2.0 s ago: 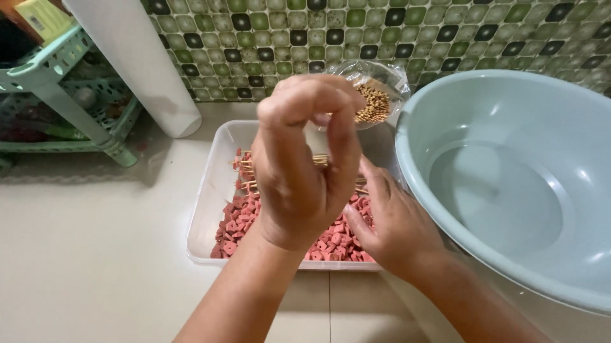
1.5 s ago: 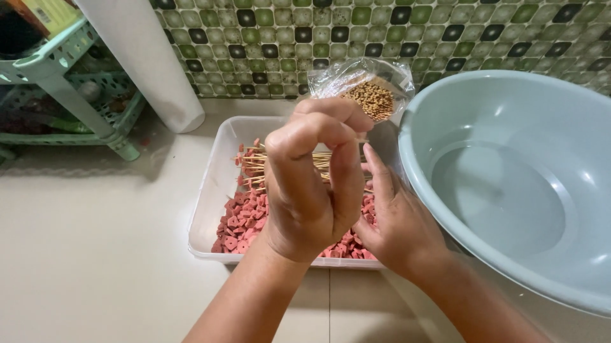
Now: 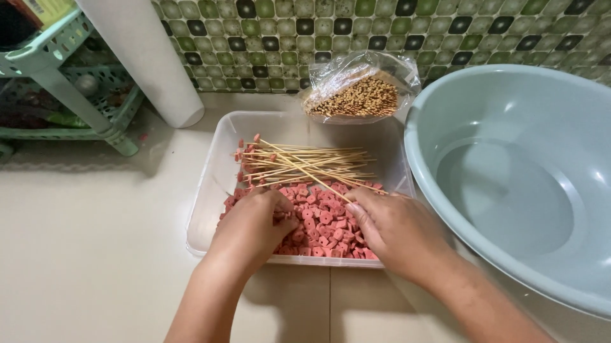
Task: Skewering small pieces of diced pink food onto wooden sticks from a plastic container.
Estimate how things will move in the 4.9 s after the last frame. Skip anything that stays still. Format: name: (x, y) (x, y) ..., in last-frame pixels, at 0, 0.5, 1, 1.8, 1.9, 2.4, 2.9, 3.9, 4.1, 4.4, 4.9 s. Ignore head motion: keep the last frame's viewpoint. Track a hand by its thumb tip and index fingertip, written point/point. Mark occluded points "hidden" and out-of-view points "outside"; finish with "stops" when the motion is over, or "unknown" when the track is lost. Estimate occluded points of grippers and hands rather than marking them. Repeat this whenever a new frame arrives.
thin wooden skewer: (308, 173) (308, 174) (309, 176) (306, 193) (306, 193) (305, 193) (306, 189) hidden hidden hidden hidden
small pink food slice: hidden hidden hidden (258, 173) (259, 174) (264, 175) (272, 174) hidden hidden hidden hidden
left hand: (292, 221)/(290, 217) (282, 213)/(290, 201) (280, 194)/(282, 185) (257, 174)/(257, 164) (257, 172)/(256, 164) (266, 177)/(260, 165) (274, 179)/(275, 168) (299, 132)/(282, 122) (328, 106)/(320, 104) (331, 116)/(325, 116) (443, 177)/(425, 187)
right hand: (351, 210)/(357, 212) (350, 210)/(353, 211) (350, 209)/(360, 217) (345, 216)/(334, 201) (345, 216)/(333, 202) (345, 216)/(335, 204) (348, 214)/(337, 202) (351, 211)/(346, 177) (356, 217)/(344, 195) (355, 215)/(357, 210) (359, 210)/(364, 202)

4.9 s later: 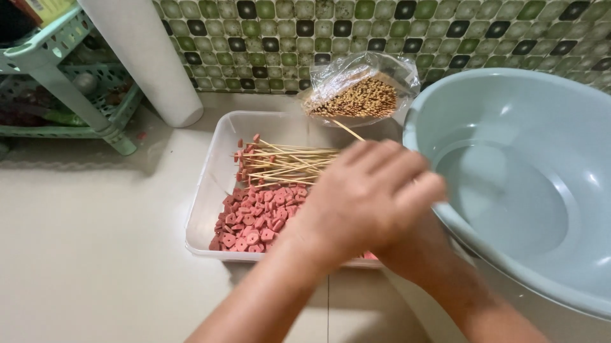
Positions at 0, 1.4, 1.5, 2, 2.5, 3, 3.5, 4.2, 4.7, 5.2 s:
thin wooden skewer: (357, 136) (299, 170) (296, 171) (310, 174) (309, 169) (309, 170) (308, 170) (309, 171) (305, 185) (304, 185)
left hand: (443, 177)/(425, 187) (236, 128)/(241, 135) (231, 130)/(236, 136) (275, 150)/(277, 156) (302, 227)/(300, 224) (301, 239)/(299, 232) (297, 217)/(295, 225) (291, 233)/(300, 235) (271, 171)/(271, 162) (262, 167)/(260, 157)
right hand: (358, 210)/(363, 203) (357, 206)/(367, 209) (352, 205)/(363, 215) (355, 211)/(346, 193) (358, 211)/(347, 195) (355, 210)/(345, 197) (355, 209)/(345, 197) (355, 211)/(346, 198) (351, 214)/(336, 194) (352, 214)/(333, 194)

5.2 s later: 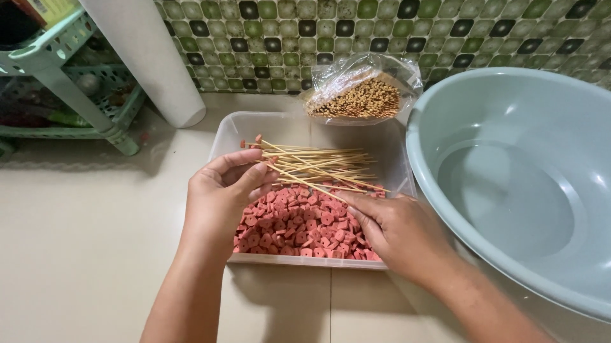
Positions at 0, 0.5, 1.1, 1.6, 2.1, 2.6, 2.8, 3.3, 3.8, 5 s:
small pink food slice: (264, 163) (258, 158) (258, 158) (263, 159) (273, 164) (279, 175) hidden hidden hidden hidden
left hand: (263, 166)/(261, 156) (261, 161)/(255, 153) (261, 161)/(255, 155) (265, 161)/(258, 153) (277, 170)/(271, 156) (282, 177)/(280, 167) (286, 191)/(278, 162) (249, 164)/(263, 171) (328, 120)/(325, 104) (316, 103)/(324, 104)
right hand: (354, 214)/(334, 193) (354, 216)/(335, 196) (355, 215)/(336, 195) (357, 214)/(337, 196) (357, 213)/(335, 193) (352, 217)/(338, 198) (350, 216)/(336, 200) (351, 211)/(346, 166) (359, 215)/(353, 192) (358, 217)/(358, 203)

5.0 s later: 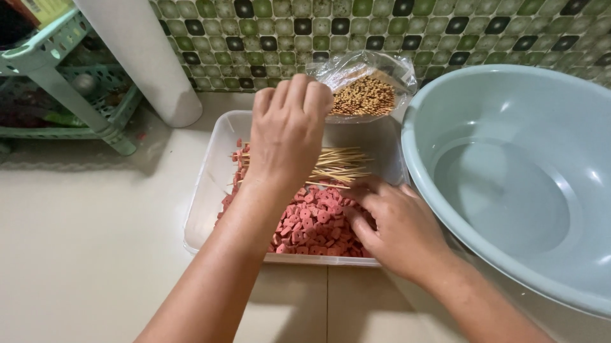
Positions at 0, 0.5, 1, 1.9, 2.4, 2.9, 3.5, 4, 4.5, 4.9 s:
thin wooden skewer: hidden (361, 155) (339, 153) (316, 151) (308, 163) (308, 165) (309, 167) (309, 168) (306, 175) (304, 176)
left hand: (312, 101)/(319, 102) (417, 226)/(450, 218) (348, 177)/(352, 176) (303, 219)/(297, 212) (316, 217)/(300, 226) (310, 221)/(316, 210) (316, 214)/(314, 218) (297, 223)/(321, 220) (266, 164)/(266, 153) (261, 156)/(250, 145)
right hand: (354, 215)/(354, 202) (358, 214)/(360, 204) (356, 206)/(346, 193) (359, 206)/(347, 179) (362, 207)/(347, 188) (361, 203)/(345, 195) (361, 210)/(345, 189) (360, 208)/(344, 191) (356, 205)/(340, 190) (358, 201)/(340, 198)

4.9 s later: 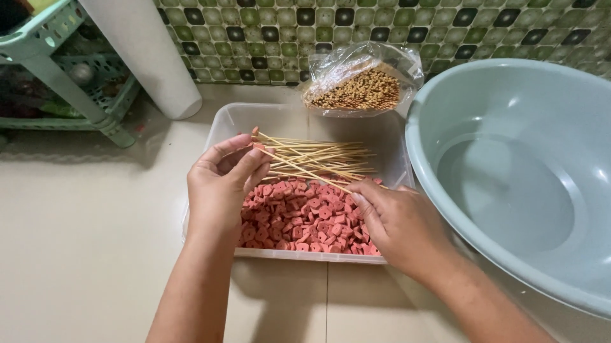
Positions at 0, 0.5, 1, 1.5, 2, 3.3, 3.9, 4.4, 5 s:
small pink food slice: (258, 147) (255, 149) (263, 154) (273, 154) hidden hidden hidden hidden hidden
left hand: (261, 150)/(250, 138) (257, 154)/(245, 142) (265, 157)/(258, 144) (274, 157)/(277, 152) (288, 170)/(288, 168) (337, 91)/(330, 101) (333, 97)/(326, 106) (354, 111)/(357, 111) (337, 96)/(332, 105)
right hand: (360, 197)/(342, 194) (362, 198)/(347, 198) (361, 200)/(348, 200) (361, 199)/(349, 200) (354, 202)/(347, 185) (361, 208)/(371, 213) (356, 204)/(365, 208) (353, 201)/(345, 188) (359, 209)/(366, 213)

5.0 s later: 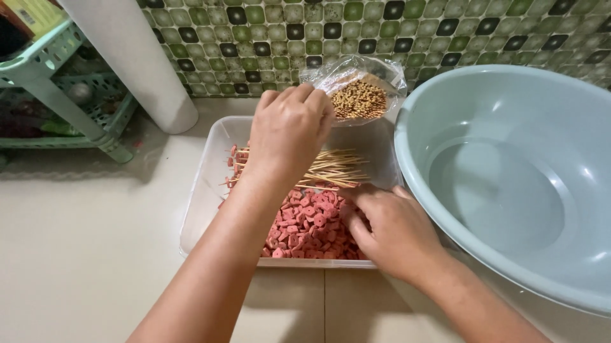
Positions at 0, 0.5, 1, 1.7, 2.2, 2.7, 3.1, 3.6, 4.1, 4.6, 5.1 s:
thin wooden skewer: hidden hidden (297, 54) (308, 170) (294, 193) (294, 199) (293, 201) (293, 201) (295, 192) (298, 186) (298, 192)
left hand: (325, 107)/(321, 116) (315, 93)/(324, 91) outside (246, 138)/(250, 146) (296, 232)/(297, 226) (278, 240)/(283, 230) (286, 242)/(286, 229) (289, 235)/(284, 234) (277, 203)/(277, 210) (251, 176)/(253, 180) (252, 173)/(253, 177)
right hand: (352, 215)/(359, 219) (345, 207)/(339, 197) (347, 210)/(342, 181) (355, 207)/(339, 186) (343, 208)/(331, 207) (343, 209)/(331, 208) (343, 211)/(333, 211) (344, 210)/(334, 212) (346, 209)/(337, 211) (349, 206)/(337, 208) (346, 209)/(339, 214)

